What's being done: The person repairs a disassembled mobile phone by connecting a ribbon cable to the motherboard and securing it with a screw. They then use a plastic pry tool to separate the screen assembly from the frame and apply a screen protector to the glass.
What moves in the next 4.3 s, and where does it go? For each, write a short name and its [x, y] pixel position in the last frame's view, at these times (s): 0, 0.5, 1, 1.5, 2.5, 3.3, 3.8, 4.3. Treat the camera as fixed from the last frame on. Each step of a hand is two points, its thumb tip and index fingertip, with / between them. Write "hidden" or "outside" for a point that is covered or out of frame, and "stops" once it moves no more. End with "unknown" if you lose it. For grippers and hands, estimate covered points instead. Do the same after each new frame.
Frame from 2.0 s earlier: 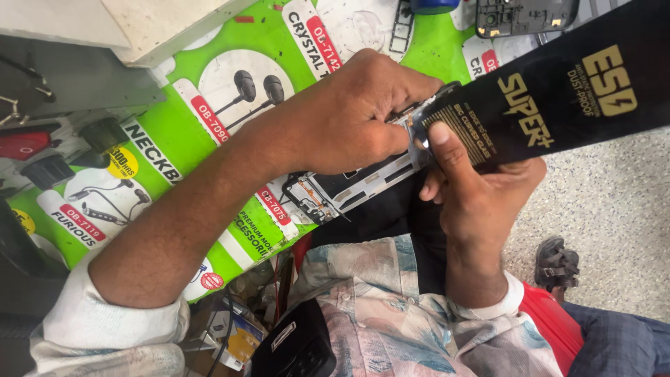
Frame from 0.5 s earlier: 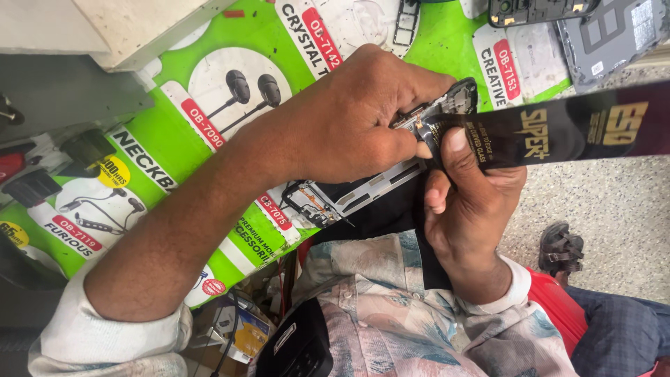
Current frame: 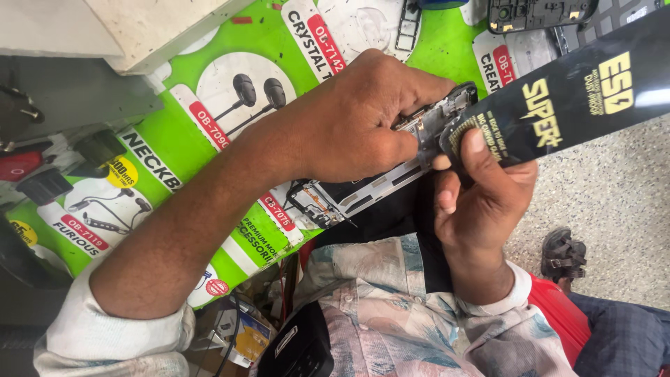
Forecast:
black screen protector card with gold lettering: [584, 94] [586, 103] [588, 107] [581, 115] [578, 102] [579, 117] [564, 151] [566, 150]
left hand: [408, 144]/[445, 126] [411, 147]/[441, 133] [408, 148]/[438, 128] [420, 150]/[443, 126] [417, 148]/[435, 129] [408, 142]/[424, 145] [405, 145]/[427, 141] [409, 142]/[426, 132]
right hand: [479, 130]/[473, 117] [463, 131]/[457, 123] [463, 130]/[460, 125] [461, 128]/[453, 130] [460, 124]/[459, 125] [461, 123]/[458, 127] [459, 121]/[465, 124] [460, 121]/[468, 125]

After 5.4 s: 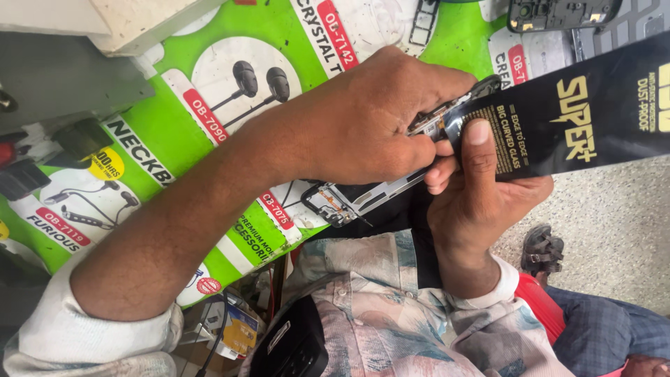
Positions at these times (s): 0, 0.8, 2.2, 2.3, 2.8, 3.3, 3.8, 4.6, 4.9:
disassembled phone frame with screen: [400, 153] [656, 161] [630, 191] [630, 191] [641, 181] [623, 176] [632, 139] [614, 161] [610, 172]
black screen protector card with gold lettering: [618, 110] outside [639, 3] stops
left hand: [434, 146]/[455, 139] [557, 190]/outside [505, 209]/[651, 233] [506, 212]/[646, 231] [537, 219]/outside [534, 204]/[668, 218] [560, 189]/outside [621, 253]/outside [630, 272]/outside
right hand: [481, 121]/[472, 123] [573, 116]/outside [506, 246]/[546, 218] [501, 252]/[543, 224] [502, 240]/[585, 219] [504, 231]/[553, 217] [537, 219]/[608, 181] [533, 196]/[550, 105] [533, 196]/[545, 107]

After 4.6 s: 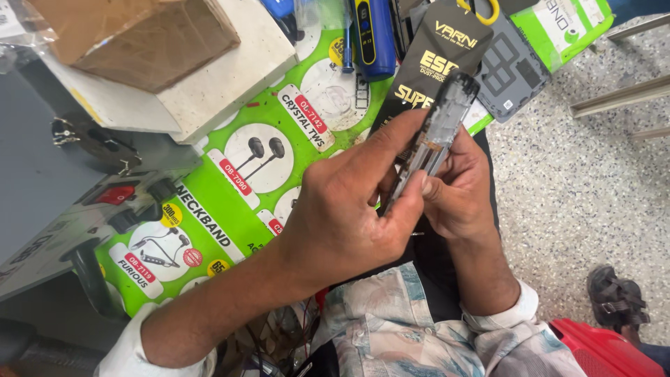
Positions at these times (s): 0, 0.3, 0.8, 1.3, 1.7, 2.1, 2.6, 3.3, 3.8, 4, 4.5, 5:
disassembled phone frame with screen: [431, 141] [430, 147] [430, 153] [389, 132] [346, 156] [313, 168] [355, 170] [370, 102] [367, 104] [363, 107] [364, 116] [355, 130]
left hand: [425, 179]/[415, 112] [426, 185]/[422, 116] [429, 186]/[426, 122] [372, 136]/[385, 110] [324, 177]/[328, 130] [286, 178]/[284, 163] [322, 189]/[323, 173] [303, 152]/[299, 111] [322, 141]/[303, 114] [312, 138]/[298, 117] [292, 124]/[274, 121] [280, 118]/[275, 121]
right hand: [422, 182]/[423, 130] [424, 183]/[420, 132] [425, 186]/[417, 146] [395, 174]/[388, 145] [402, 154]/[399, 149] [381, 172]/[380, 156] [419, 157]/[426, 147] [436, 136]/[478, 89] [436, 139]/[480, 102] [432, 140]/[475, 103] [428, 142]/[467, 107] [415, 160]/[438, 121]

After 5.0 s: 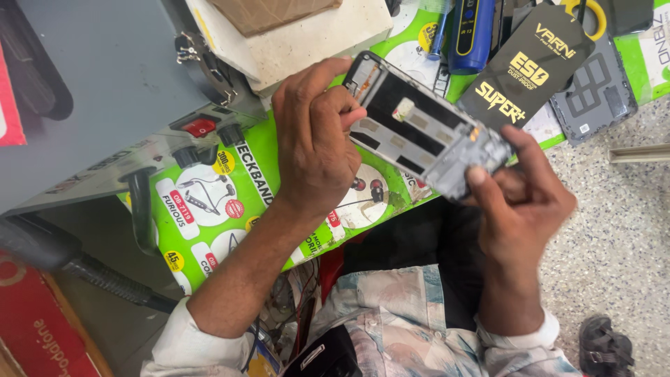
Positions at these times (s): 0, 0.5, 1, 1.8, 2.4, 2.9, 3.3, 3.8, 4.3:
disassembled phone frame with screen: [424, 126] [427, 140] [443, 124] [454, 118] [447, 124] [397, 187] [319, 92] [306, 98] [290, 89]
small blue screwdriver: [440, 35] [440, 35] [440, 35] [440, 35] [440, 35] [440, 35] [440, 35] [426, 40] [432, 23]
left hand: [352, 101]/[351, 103] [356, 108]/[346, 106] [351, 119]/[334, 114] [356, 128]/[352, 100] [383, 145]/[370, 128] [388, 227]/[430, 202] [353, 121]/[376, 67] [316, 123]/[348, 43] [282, 151]/[335, 37]
right hand: [476, 166]/[504, 130] [477, 188]/[505, 149] [497, 175]/[520, 136] [506, 173]/[538, 138] [491, 165]/[526, 125] [467, 134]/[534, 61] [511, 47]/[515, 38] [415, 56]/[437, 35] [442, 51]/[451, 38]

